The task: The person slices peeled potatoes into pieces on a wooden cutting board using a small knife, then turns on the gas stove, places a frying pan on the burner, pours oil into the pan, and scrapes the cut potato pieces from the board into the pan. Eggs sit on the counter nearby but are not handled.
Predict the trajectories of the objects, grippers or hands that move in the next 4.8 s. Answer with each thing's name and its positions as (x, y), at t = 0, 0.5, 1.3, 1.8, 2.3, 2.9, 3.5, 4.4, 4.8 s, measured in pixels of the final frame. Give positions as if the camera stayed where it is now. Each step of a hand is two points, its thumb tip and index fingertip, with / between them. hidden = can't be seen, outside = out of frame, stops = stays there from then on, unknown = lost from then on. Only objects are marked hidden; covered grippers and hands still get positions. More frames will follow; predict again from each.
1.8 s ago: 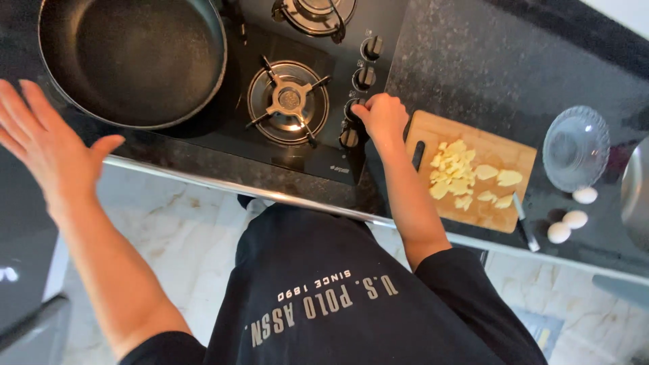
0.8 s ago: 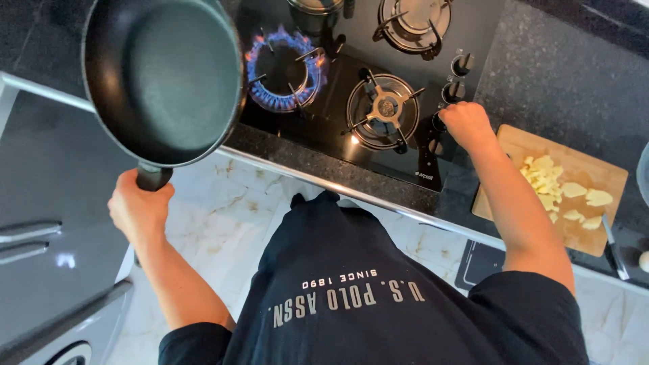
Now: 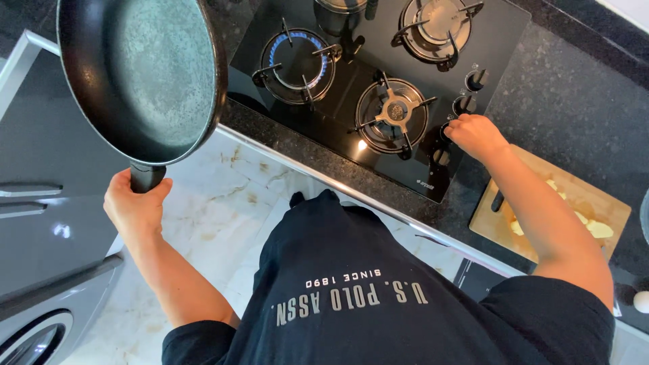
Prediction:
black frying pan: (142, 67) (132, 66) (148, 65) (154, 64) (157, 70) (179, 76) (321, 115) (435, 114) (435, 114)
black stove knob: (449, 131) (446, 133) (453, 145) (454, 154) (450, 155) (474, 228) stops
left hand: (167, 180)/(142, 170) (162, 179)/(137, 170) (165, 179)/(141, 167) (166, 179)/(143, 167) (166, 184)/(142, 170) (170, 182)/(139, 166) (236, 147)/(236, 119) (276, 142)/(274, 94) (355, 167)/(357, 147)
right hand: (458, 135)/(456, 135) (457, 135)/(453, 135) (450, 154)/(460, 133) (449, 160)/(466, 146) (445, 163)/(460, 143) (360, 162)/(362, 149) (364, 170)/(375, 166) (378, 197)/(393, 196) (400, 214)/(424, 205)

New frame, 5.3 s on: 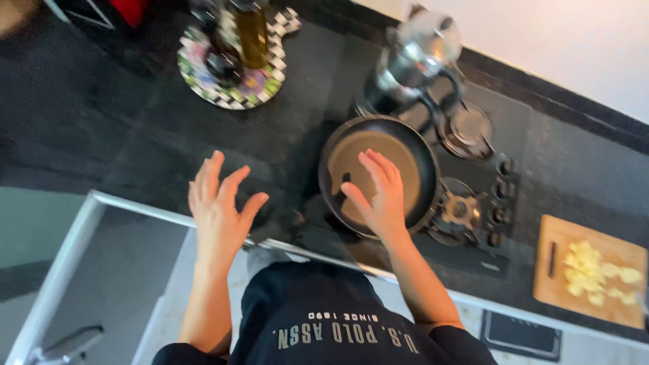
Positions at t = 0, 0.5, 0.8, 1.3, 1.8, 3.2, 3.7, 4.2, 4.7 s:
glass bottle of olive oil: (250, 32) outside outside (166, 37) (131, 33) (157, 106) (211, 142) (211, 103) (184, 117)
left hand: (265, 195)/(244, 169) (214, 94)/(203, 59) (204, 99)/(204, 63) (183, 68)/(184, 24) (167, 53)/(185, 51) (217, 137)/(213, 134) (249, 178)/(247, 172) (251, 118)/(251, 108) (236, 147)/(242, 137)
right hand: (345, 186)/(363, 156) outside outside (160, 77)/(205, 60) (220, 211)/(253, 200) (315, 269)/(328, 264) (321, 275)/(333, 270) (322, 278)/(334, 272) (312, 264)/(325, 256)

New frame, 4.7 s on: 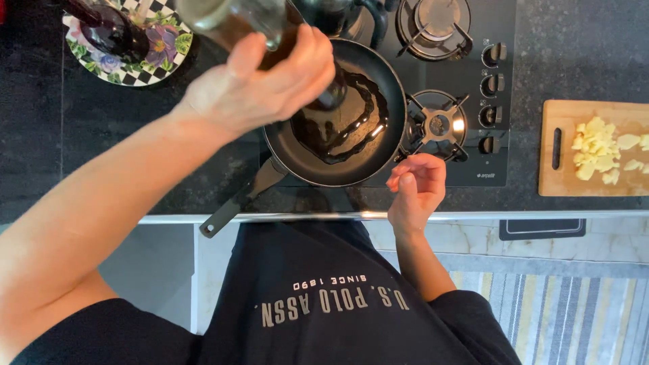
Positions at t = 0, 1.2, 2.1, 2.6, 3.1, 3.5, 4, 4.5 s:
glass bottle of olive oil: (266, 39) (260, 38) (286, 80) (305, 70) outside outside outside outside
left hand: (306, 67)/(310, 52) (300, 67)/(309, 50) (281, 93)/(291, 61) (313, 113)/(293, 48) (304, 68)/outside (278, 87)/(252, 36) (287, 95)/(267, 46) (370, 175)/(386, 148)
right hand: (406, 173)/(414, 161) (419, 177)/(427, 166) (417, 176)/(424, 164) (298, 118)/(342, 55) (296, 16)/outside outside outside (393, 177)/(412, 159)

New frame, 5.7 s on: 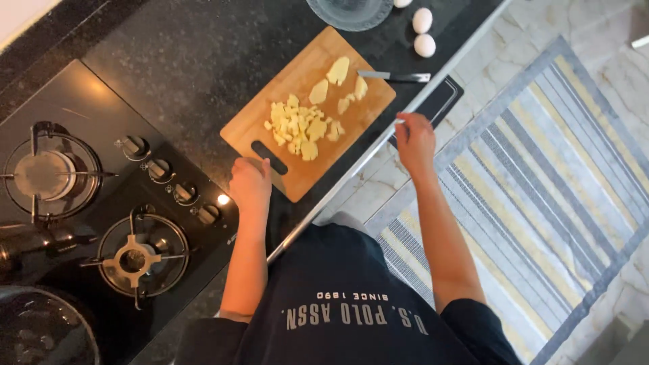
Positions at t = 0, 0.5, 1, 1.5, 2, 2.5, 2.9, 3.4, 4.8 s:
wooden cutting board: (308, 114) (308, 114) (308, 114) (308, 114) (308, 114) (308, 114) (308, 114) (345, 120) (342, 279)
small black-handled knife: (393, 76) (377, 65) (376, 81) (385, 93) (407, 102) (402, 117) (379, 93) (411, 71) (339, 274)
cut potato pieces: (306, 122) (306, 122) (406, 125) (421, 136) (406, 146) (413, 156) (402, 142) (384, 159) outside
left hand: (268, 161)/(246, 165) (287, 177)/(271, 179) (329, 132)/(301, 123) (337, 122)/(330, 116) (371, 168)/(338, 155) (345, 162)/(328, 150) (340, 143)/(336, 118) (316, 176)/(301, 193) (352, 343)/(330, 332)
right hand: (399, 124)/(399, 116) (394, 81)/(394, 65) (395, 88)/(387, 77) (403, 96)/(392, 87) (426, 115)/(419, 98) (415, 121)/(394, 112) (398, 98)/(380, 86) (429, 76)/(423, 63) (360, 249)/(342, 244)

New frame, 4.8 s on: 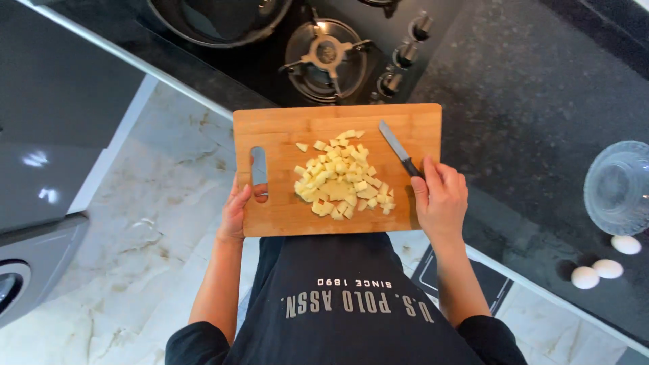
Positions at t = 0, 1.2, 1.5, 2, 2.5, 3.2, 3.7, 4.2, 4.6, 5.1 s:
black stove knob: (390, 82) outside outside outside outside (293, 38) stops
wooden cutting board: (338, 169) (197, 122) (187, 101) (160, 67) (252, 108) (268, 87) (262, 84) (219, 83) (201, 66) (204, 74)
small black-handled knife: (403, 156) (276, 63) (270, 38) (272, 8) (342, 63) (344, 64) (339, 62) (330, 75) (308, 131) (301, 62)
cut potato pieces: (341, 176) (222, 119) (219, 94) (212, 64) (272, 106) (280, 98) (277, 94) (241, 95) (230, 77) (221, 69)
left hand: (248, 187)/(248, 162) (166, 199)/(157, 177) (167, 182)/(159, 162) (154, 153)/(150, 129) (192, 168)/(187, 141) (195, 147)/(186, 119) (188, 150)/(177, 120) (142, 125)/(141, 89) (125, 85)/(136, 49) (123, 89)/(136, 54)
right hand: (414, 179)/(425, 159) outside outside outside outside (408, 21)/outside (404, 34)/(404, 21) (352, 92)/(358, 77) (330, 140)/(327, 123) (322, 71)/(317, 53)

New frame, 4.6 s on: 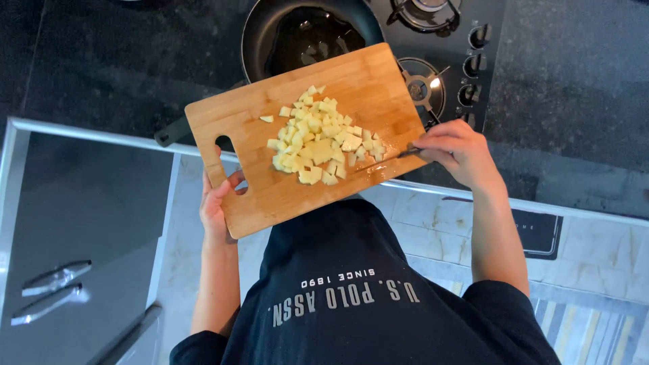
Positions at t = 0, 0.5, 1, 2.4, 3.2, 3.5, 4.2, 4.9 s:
wooden cutting board: (307, 141) (313, 147) (310, 147) (323, 148) (320, 160) (323, 160) (303, 174) (448, 156)
small black-handled knife: (400, 156) (367, 99) (354, 64) (324, 170) (322, 65) (303, 93) (393, 70) (552, 193)
cut potato pieces: (318, 139) (311, 135) (296, 133) (286, 130) (284, 59) stops
left hand: (226, 185)/(216, 149) (225, 190)/(216, 154) (216, 192)/(207, 158) (221, 187)/(220, 155) (219, 197)/(214, 162) (225, 196)/(219, 160) (207, 209)/(201, 168) (374, 169)/(368, 129)
right hand: (424, 155)/(419, 142) (389, 99)/(381, 86) (380, 71)/(374, 56) (372, 176)/(349, 163) (353, 79)/(335, 61) (332, 110)/(311, 95) (421, 87)/(409, 68) (551, 216)/(564, 207)

